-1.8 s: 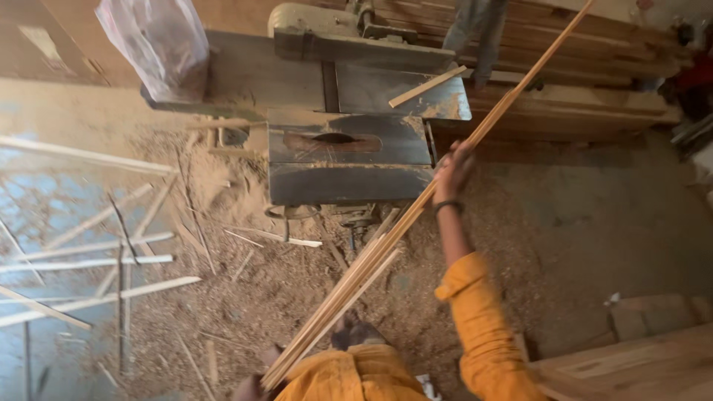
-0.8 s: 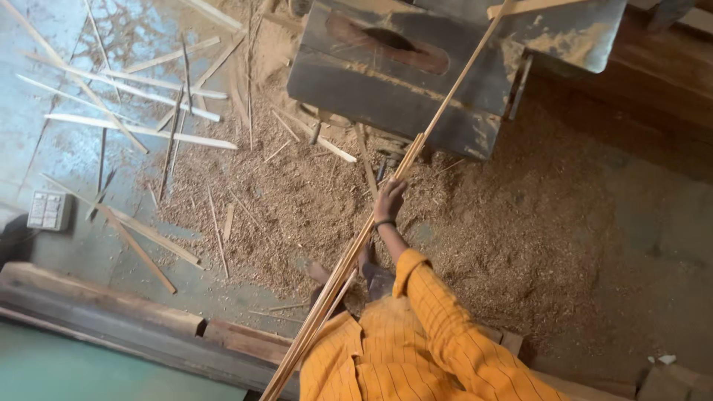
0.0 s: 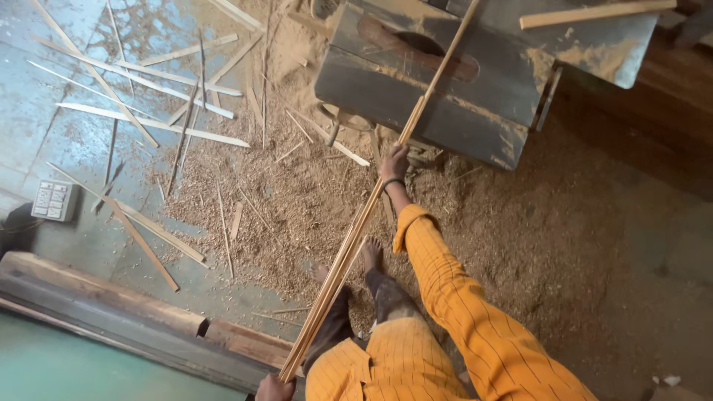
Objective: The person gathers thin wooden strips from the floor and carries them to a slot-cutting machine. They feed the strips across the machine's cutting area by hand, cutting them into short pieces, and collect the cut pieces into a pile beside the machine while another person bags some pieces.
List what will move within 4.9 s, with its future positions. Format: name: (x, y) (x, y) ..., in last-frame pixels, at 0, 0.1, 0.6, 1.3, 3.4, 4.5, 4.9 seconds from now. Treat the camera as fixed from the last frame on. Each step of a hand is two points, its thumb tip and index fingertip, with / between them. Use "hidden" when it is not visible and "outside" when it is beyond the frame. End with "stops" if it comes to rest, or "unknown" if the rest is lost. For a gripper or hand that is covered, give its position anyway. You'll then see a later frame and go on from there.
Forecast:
bundle of long thin wooden strips: (373, 203) (372, 201) (370, 200) (352, 217) (334, 146) (609, 191) (570, 70)
narrow wooden offcut strip: hidden hidden hidden (472, 38) (538, 8) (565, 4) (565, 4)
left hand: (299, 367)/(289, 366) (296, 369)/(288, 366) (293, 372)/(284, 367) (289, 371)/(280, 370) (426, 301)/(421, 312) outside/(677, 367) outside
right hand: (399, 133)/(400, 137) (398, 130)/(397, 138) (397, 129)/(396, 138) (386, 122)/(385, 132) (561, 17)/(569, 12) (553, 217)/(573, 126) (501, 110)/(504, 108)

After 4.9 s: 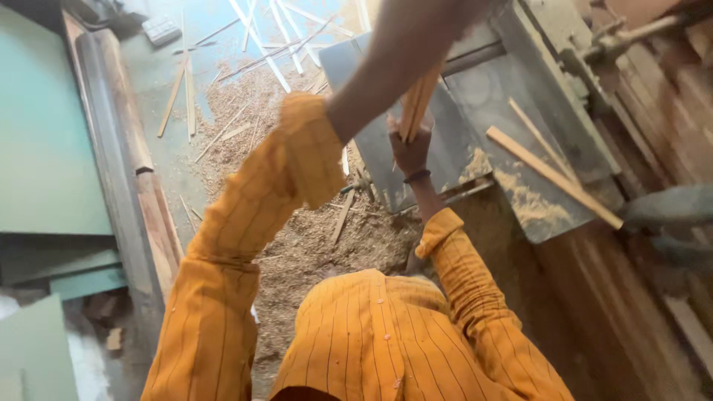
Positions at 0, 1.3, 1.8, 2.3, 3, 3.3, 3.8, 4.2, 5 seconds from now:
bundle of long thin wooden strips: (421, 95) (494, 20) (524, 1) (438, 41) (373, 7) outside (356, 14) (372, 15) (396, 30)
single thin wooden stick: hidden hidden hidden hidden (404, 128) (416, 154) hidden hidden hidden
single thin wooden stick: hidden hidden hidden hidden hidden hidden hidden (416, 124) (460, 200)
left hand: outside (544, 58)/(526, 38) (545, 20)/(529, 12) (475, 44)/(468, 47) (418, 23)/(407, 22) (406, 19)/(394, 23) (405, 42)/(385, 44) (414, 34)/(401, 41) (434, 44)/(421, 52)
right hand: (387, 117)/(395, 123) (394, 135)/(396, 129) (394, 151)/(389, 133) (405, 163)/(405, 156) (435, 162)/(436, 157) (464, 210)/(463, 206) (439, 155)/(435, 144) (447, 160)/(447, 155) (495, 274)/(493, 271)

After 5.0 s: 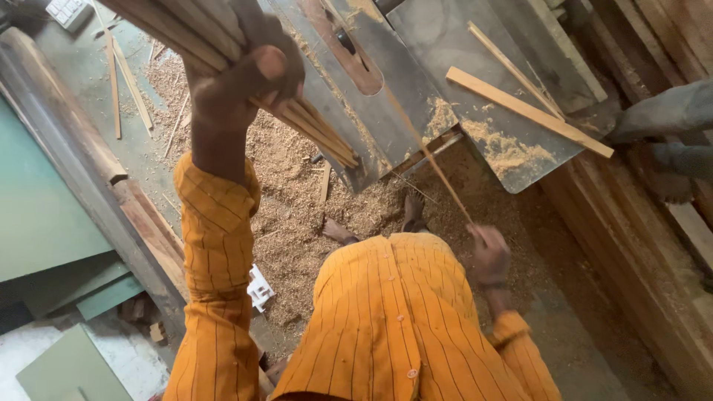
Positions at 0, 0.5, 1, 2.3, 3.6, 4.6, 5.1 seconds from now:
bundle of long thin wooden strips: (212, 47) (264, 68) outside outside (269, 212) (279, 196) (280, 187)
left hand: (276, 50)/(268, 60) (319, 47)/(302, 79) (398, 66)/(397, 40) (344, 39)/(341, 27) (233, 219)/(238, 225) (239, 207)/(251, 211) (371, 127)/(354, 114)
right hand: (475, 232)/(473, 228) (418, 197)/(425, 176) (322, 129)/(325, 105) (319, 127)/(328, 116) (432, 113)/(419, 97) (425, 105)/(409, 94) (418, 100)/(402, 90)

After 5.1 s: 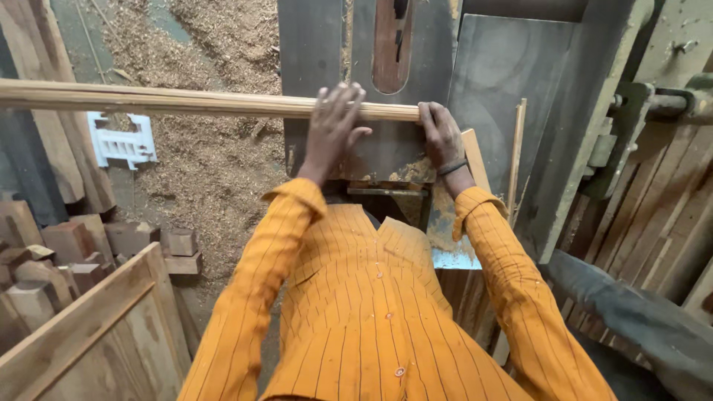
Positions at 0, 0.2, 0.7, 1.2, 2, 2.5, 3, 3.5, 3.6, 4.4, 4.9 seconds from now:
bundle of long thin wooden strips: (212, 102) (222, 99) (229, 47) (239, 26) (235, 12) (236, 29) (230, 55) (239, 60) (242, 61) (254, 65) (251, 65)
flat wide wooden slat: (477, 167) (477, 167) (477, 167) (477, 167) (477, 167) (477, 167) (477, 167) (494, 201) (503, 197) (518, 180) (518, 180)
bunch of short wooden pieces: hidden hidden hidden hidden (418, 17) (423, 89) (400, 137) (461, 148) (482, 150) (505, 148) (505, 148)
left hand: (361, 116)/(354, 86) (366, 108)/(369, 86) (363, 56)/(363, 38) (362, 40)/(365, 20) (364, 11)/outside (356, 52)/(361, 35) (351, 92)/(363, 72) stops
right hand: (427, 121)/(421, 100) (428, 116)/(421, 93) (426, 66)/(423, 41) (429, 50)/(426, 23) (434, 27)/outside (438, 102)/(437, 77) (415, 148)/(411, 127) (466, 154)/(473, 138) (486, 154)/(496, 137) (441, 158)/(448, 157) (481, 168)/(496, 163)

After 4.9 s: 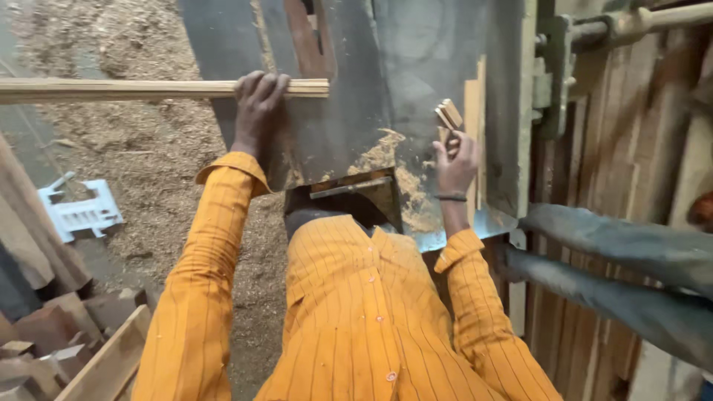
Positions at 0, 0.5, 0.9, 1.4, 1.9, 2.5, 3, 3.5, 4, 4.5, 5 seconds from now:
bundle of long thin wooden strips: (167, 89) (133, 95) (121, 95) (139, 73) (146, 40) (138, 37) (134, 52) (188, 106) (170, 112) (150, 113) (146, 73)
bunch of short wooden pieces: hidden hidden hidden hidden hidden outside (346, 61) (429, 127) (439, 116) stops
left hand: (281, 91)/(288, 74) (315, 100)/(325, 73) (282, 87)/(280, 61) (274, 53)/(271, 33) (271, 31)/(266, 13) (254, 17)/outside (271, 47)/(270, 28) (314, 138)/(326, 113) (329, 136)/(342, 115) (296, 125)/(305, 97) (278, 54)/(275, 33)
right hand: (432, 140)/(445, 131) (352, 98)/(341, 72) (356, 90)/(344, 66) (351, 44)/(338, 20) (351, 34)/(340, 9) (346, 9)/outside (367, 68)/(357, 45) (429, 143)/(441, 117) (370, 142)/(367, 114) (373, 125)/(366, 102) (351, 52)/(345, 29)

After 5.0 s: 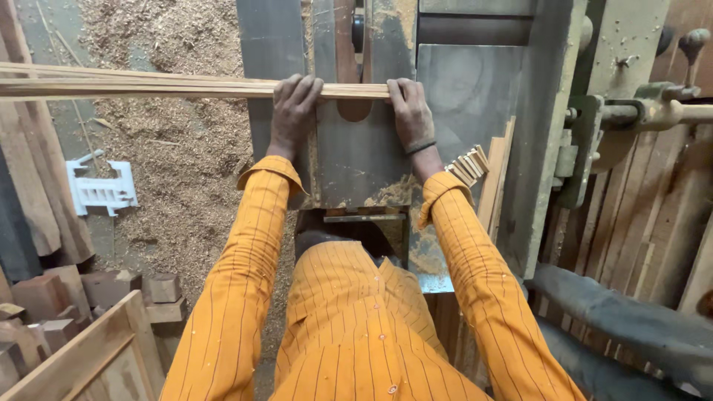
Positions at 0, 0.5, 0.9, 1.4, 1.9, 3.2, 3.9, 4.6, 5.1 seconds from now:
bundle of long thin wooden strips: (200, 87) (211, 65) (202, 46) (192, 73) (220, 129) (183, 130) (195, 77) (193, 49) (205, 95)
bunch of short wooden pieces: hidden hidden (377, 58) (382, 95) (443, 170) (451, 164) (451, 164) hidden hidden
bunch of short wooden pieces: hidden hidden hidden hidden hidden hidden hidden (377, 49) (435, 113)
left hand: (323, 88)/(324, 70) (317, 72)/(316, 53) (311, 53)/(317, 32) (311, 74)/(316, 51) (342, 166)/(357, 148) (325, 155)/(340, 134) (318, 78)/(320, 61) (306, 46)/(317, 25) (322, 112)/(329, 93)
right hand: (391, 96)/(389, 76) (391, 77)/(384, 56) (392, 62)/(385, 37) (397, 100)/(393, 79) (445, 186)/(458, 165) (391, 174)/(387, 150) (395, 86)/(387, 64) (396, 57)/(388, 31) (446, 120)/(447, 101)

